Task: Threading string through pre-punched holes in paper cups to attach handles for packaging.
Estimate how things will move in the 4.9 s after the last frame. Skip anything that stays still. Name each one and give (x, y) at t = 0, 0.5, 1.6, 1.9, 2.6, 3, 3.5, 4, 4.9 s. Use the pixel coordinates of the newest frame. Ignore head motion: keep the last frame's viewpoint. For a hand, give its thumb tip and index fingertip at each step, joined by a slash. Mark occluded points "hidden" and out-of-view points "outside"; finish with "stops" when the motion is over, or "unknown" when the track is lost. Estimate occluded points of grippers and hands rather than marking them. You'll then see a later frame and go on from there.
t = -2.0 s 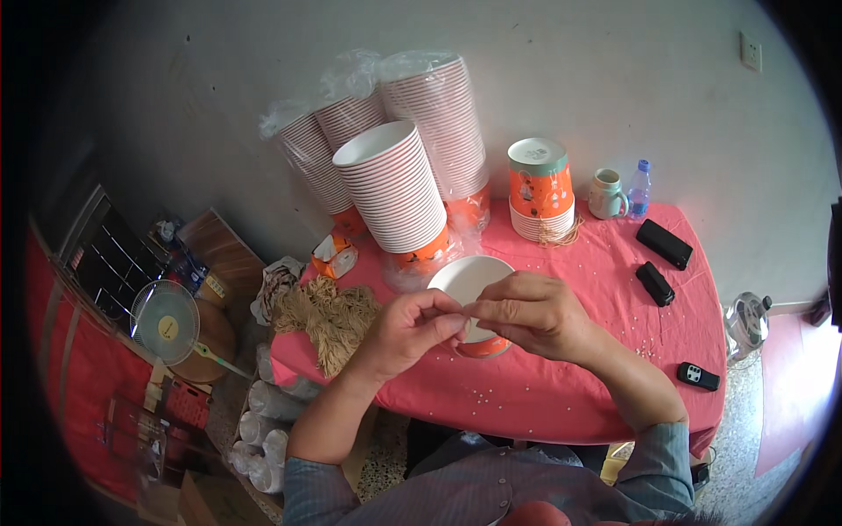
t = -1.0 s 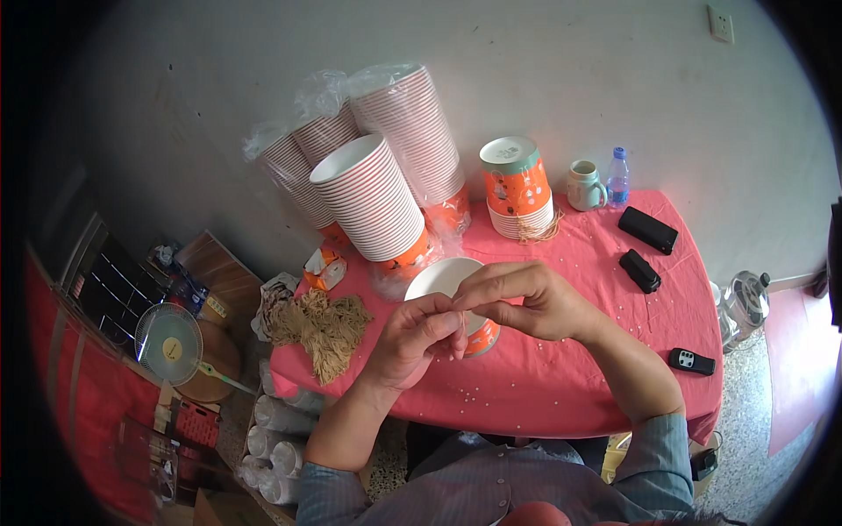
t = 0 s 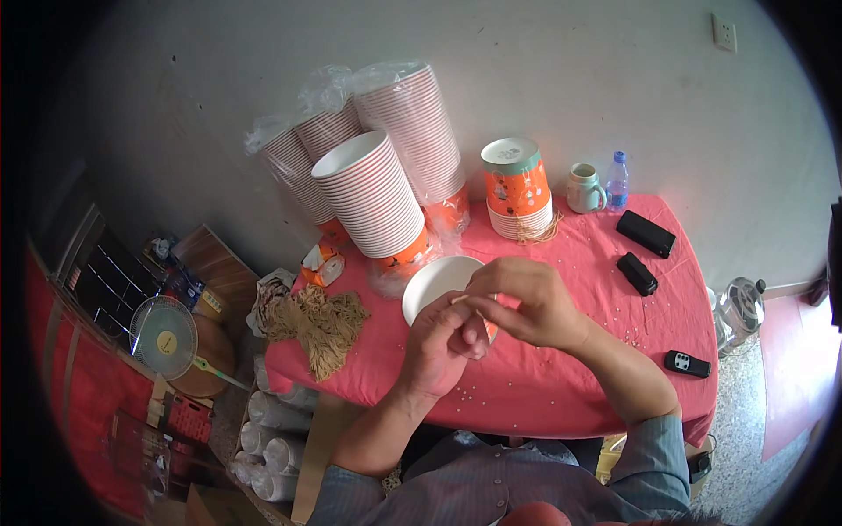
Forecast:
orange paper cup with white inside: (450, 300) (453, 305) (481, 334) stops
piece of tan string: (460, 299) (545, 222) (497, 253) (501, 250) (495, 245) (495, 244) (487, 257) (489, 263) (484, 267)
left hand: (460, 304)/(482, 306) (452, 338)/(448, 323) (443, 332)/(449, 324) (453, 339)/(453, 324) (457, 337)/(453, 319) (465, 325)/(468, 319) (464, 323)/(466, 318) (460, 332)/(463, 323) (460, 334)/(464, 328)
right hand: (477, 307)/(472, 294) (559, 195)/(553, 198) (493, 255)/(491, 258) (498, 252)/(496, 257) (495, 251)/(497, 254) (493, 251)/(498, 250) (484, 263)/(490, 260) (481, 268)/(486, 262) (480, 270)/(485, 266)

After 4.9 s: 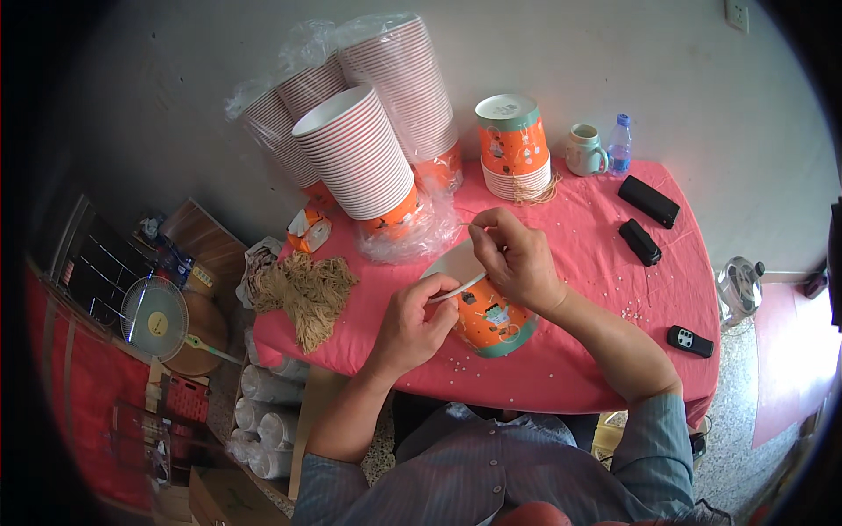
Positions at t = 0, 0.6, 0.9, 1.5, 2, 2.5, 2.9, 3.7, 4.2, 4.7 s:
orange paper cup with white inside: (483, 301) (483, 299) (483, 299) (481, 297) (430, 263) (430, 262) (429, 263) (424, 260) (422, 263) (449, 268)
piece of tan string: (480, 227) (486, 223) (483, 226) (483, 224) (445, 266) (446, 270) (447, 272) (457, 266) (458, 260) (442, 246)
left hand: (453, 302)/(458, 295) (463, 305)/(460, 304) (459, 315)/(456, 312) (460, 314)/(458, 310) (422, 284)/(417, 291) (434, 285)/(429, 289) (442, 286)/(430, 291) (438, 272)/(435, 255) (451, 268)/(451, 264) (417, 245)/(417, 240)
right hand: (476, 231)/(481, 227) (480, 227)/(486, 220) (478, 232)/(483, 226) (481, 228)/(485, 222) (453, 271)/(454, 267) (457, 276)/(461, 270) (457, 277)/(460, 271) (467, 275)/(464, 267) (474, 275)/(468, 268) (483, 259)/(480, 246)

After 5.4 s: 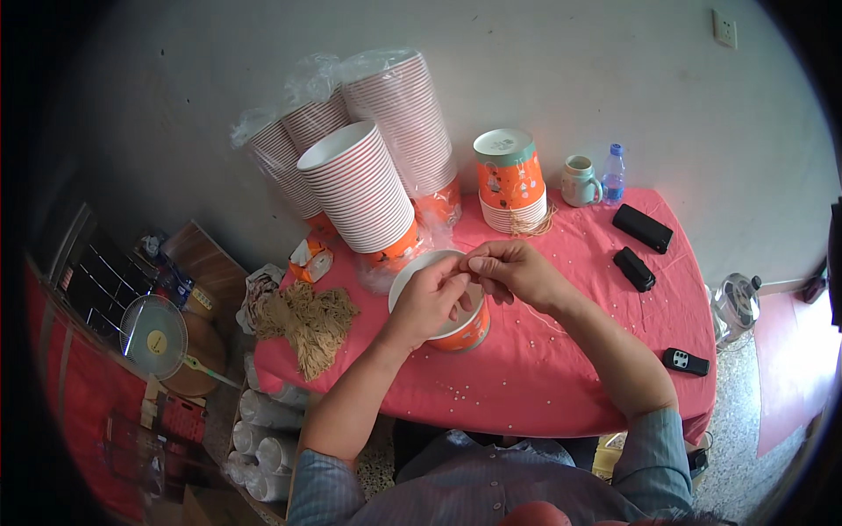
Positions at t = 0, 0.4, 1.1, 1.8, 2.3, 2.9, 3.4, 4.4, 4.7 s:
piece of tan string: (516, 306) (522, 305) (519, 279) (514, 274) (505, 255) (494, 251) (495, 278) (484, 273) (485, 271)
left hand: (463, 274)/(477, 270) (472, 270)/(477, 277) (502, 281)/(502, 282) (498, 274)/(499, 274) (483, 259)/(487, 264) (478, 263)/(483, 272) (489, 270)/(496, 278) (486, 277)/(489, 278) (479, 276)/(487, 279)
right hand: (473, 261)/(465, 273) (477, 258)/(470, 268) (504, 251)/(491, 251) (503, 245)/(497, 246) (524, 234)/(525, 223) (512, 245)/(513, 237) (516, 286)/(519, 286) (492, 268)/(497, 267) (494, 263)/(499, 263)

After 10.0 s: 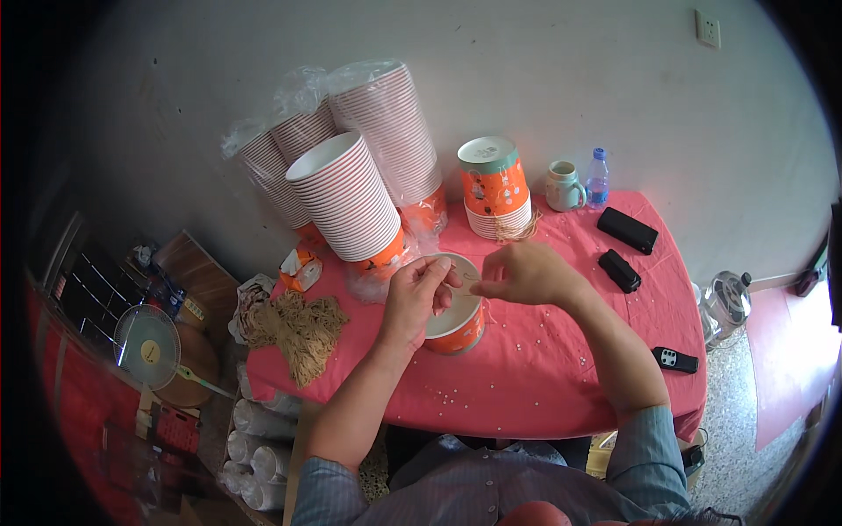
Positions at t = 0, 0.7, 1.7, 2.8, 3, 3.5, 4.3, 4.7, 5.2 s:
piece of tan string: (467, 281) (492, 261) (527, 229) (533, 221) (533, 223) (535, 221) (583, 235) (581, 221) (493, 247)
left hand: (445, 260)/(452, 266) (490, 271)/(490, 255) (485, 282)/(485, 280) (478, 291)/(487, 290) (478, 294)/(481, 294) (477, 297)/(483, 293) (480, 292)/(482, 290) (471, 270)/(467, 255) (501, 256)/(480, 237)
right hand: (488, 288)/(498, 281) (500, 253)/(504, 255) (567, 185)/(566, 205) unknown

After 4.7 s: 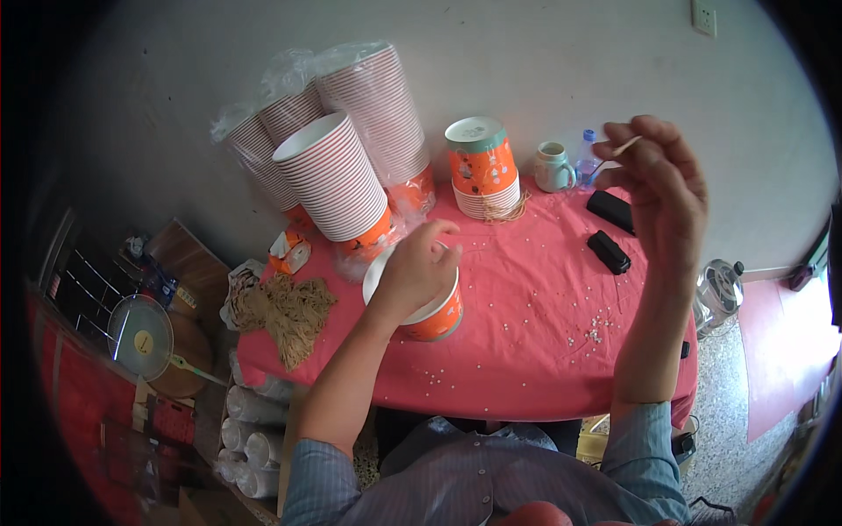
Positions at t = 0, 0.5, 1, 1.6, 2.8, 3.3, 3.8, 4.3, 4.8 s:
orange paper cup with white inside: (416, 292) (416, 292) (416, 292) (416, 292) (439, 305) (458, 313) (465, 313) stops
piece of tan string: (566, 195) (475, 220) (454, 253) (435, 238) (407, 289) (408, 303) (419, 306) (416, 315) (423, 315)
left hand: (457, 247)/(452, 233) (483, 229)/(462, 211) (441, 244)/(437, 253) (372, 247)/(367, 252) (387, 293)/(395, 294) (403, 304)/(412, 306) (407, 308)/(417, 308) (410, 312)/(420, 312) (412, 318)/(419, 311)
right hand: (653, 152)/(632, 118) (502, 207)/(483, 190) (459, 271)/(451, 196) (458, 239)/(461, 237) (436, 278)/(438, 270) (441, 325)/(437, 320) (442, 310)/(439, 306) (442, 336)/(438, 334) (444, 310)/(445, 307)

